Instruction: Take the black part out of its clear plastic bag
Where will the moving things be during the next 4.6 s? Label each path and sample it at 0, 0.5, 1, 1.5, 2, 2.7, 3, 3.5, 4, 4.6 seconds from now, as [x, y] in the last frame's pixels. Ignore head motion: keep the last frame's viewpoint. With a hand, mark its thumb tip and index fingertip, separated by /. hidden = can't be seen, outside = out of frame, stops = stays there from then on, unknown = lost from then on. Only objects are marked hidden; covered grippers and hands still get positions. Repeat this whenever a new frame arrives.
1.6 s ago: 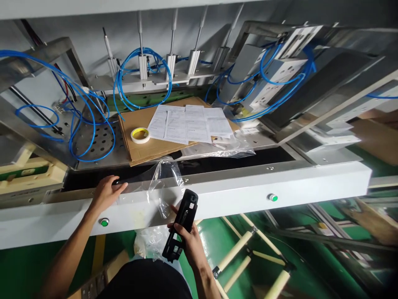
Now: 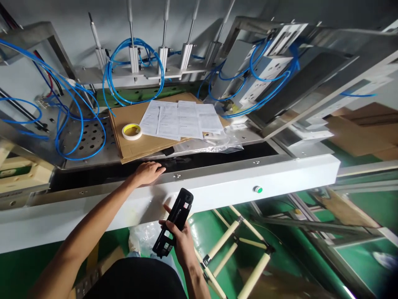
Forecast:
black plastic handle part: [173, 223] [180, 199] [65, 218] outside [0, 160] [6, 170] [6, 170] [6, 170] [6, 170] hidden
left hand: [164, 169]/[162, 168] [159, 235]/[155, 208] [66, 230]/[42, 210] [67, 240]/[53, 232] [43, 238]/[32, 228] outside [65, 232]/[59, 223] [107, 234]/[94, 225] [104, 228]/[94, 219] [115, 194]/[113, 181]
right hand: [166, 218]/[167, 206] [167, 201]/[169, 183] [78, 219]/[54, 204] [2, 164]/[9, 147] [6, 162]/[7, 145] [22, 187]/[25, 168] [83, 264]/[70, 256] [254, 202]/[263, 195] [250, 198]/[263, 184] [161, 196]/[160, 178]

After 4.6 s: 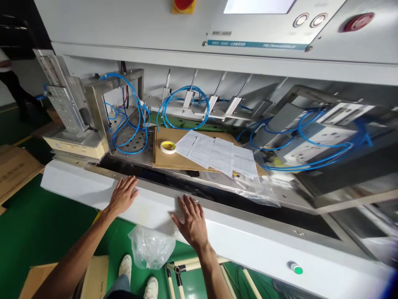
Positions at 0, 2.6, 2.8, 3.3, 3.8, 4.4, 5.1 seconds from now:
left hand: [136, 190]/[138, 180] outside outside outside outside outside unknown
right hand: [172, 213]/[177, 196] outside outside outside outside outside outside

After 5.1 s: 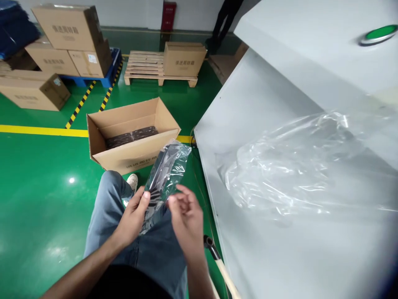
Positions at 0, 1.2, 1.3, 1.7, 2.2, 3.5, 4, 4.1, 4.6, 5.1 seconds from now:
black plastic handle part: hidden [141, 176] [141, 174] [130, 170] [138, 183] hidden hidden hidden [158, 234] [142, 244]
clear plastic bag: hidden [148, 177] [148, 174] [139, 171] [144, 188] [175, 218] [180, 221] [177, 224] [169, 234] [157, 245]
right hand: [169, 192]/[174, 185] [153, 211]/[153, 210] [153, 210]/[154, 205] [153, 208]/[151, 207] [165, 211]/[171, 191] [200, 201]/[195, 193] [209, 208]/[198, 206] unknown

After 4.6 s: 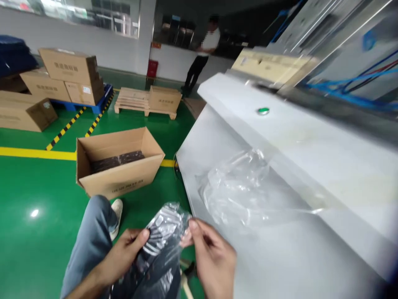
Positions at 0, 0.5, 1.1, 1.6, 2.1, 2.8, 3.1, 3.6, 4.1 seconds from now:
black plastic handle part: [146, 253] [131, 267] [126, 250] [117, 224] [115, 218] [117, 222] [129, 251] [134, 265] [144, 244]
clear plastic bag: [157, 249] [146, 264] [136, 254] [128, 225] [125, 221] [130, 224] [138, 248] [145, 259] [157, 252]
left hand: [149, 227]/[152, 251] [140, 221]/[145, 243] [133, 207]/[138, 223] [115, 190]/[124, 204] [112, 185]/[123, 199] [122, 184]/[128, 206] [134, 200]/[137, 219] [142, 217]/[140, 241] [146, 240]/[151, 228]
right hand: [190, 219]/[186, 221] [162, 227]/[161, 224] [158, 230]/[165, 210] [137, 259]/[135, 245] [137, 256]/[132, 256] [154, 250]/[147, 242] [160, 226]/[160, 214] [163, 225]/[159, 238] [161, 229]/[157, 240]

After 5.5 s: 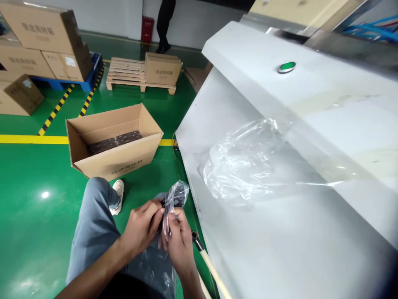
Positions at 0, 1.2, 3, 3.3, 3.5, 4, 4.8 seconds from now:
black plastic handle part: [159, 212] [147, 229] hidden [148, 230] [155, 253] [158, 249] [163, 243]
clear plastic bag: [167, 228] [158, 232] hidden [156, 229] [161, 247] [155, 240] [147, 233]
left hand: [160, 210]/[164, 210] [163, 218]/[162, 208] unknown
right hand: [170, 209]/[165, 218] [175, 215]/[176, 210] unknown

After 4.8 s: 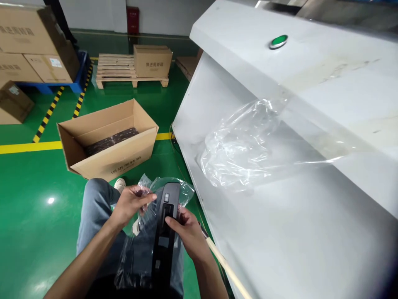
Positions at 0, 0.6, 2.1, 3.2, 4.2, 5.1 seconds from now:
black plastic handle part: [165, 237] [172, 210] [161, 207] [145, 194] [144, 193] [144, 198]
clear plastic bag: [148, 228] [162, 197] [150, 195] [142, 193] [139, 190] [132, 195]
left hand: [158, 194]/[152, 194] [121, 220]/[142, 204] [141, 220]/[140, 215] [135, 209]/[133, 206] [132, 210]/[131, 208] [131, 215]/[125, 203]
right hand: [165, 214]/[164, 205] [178, 193]/[178, 190] [193, 194]/[189, 200] [165, 208]/[164, 212] [162, 195]/[164, 195] [162, 191]/[162, 195]

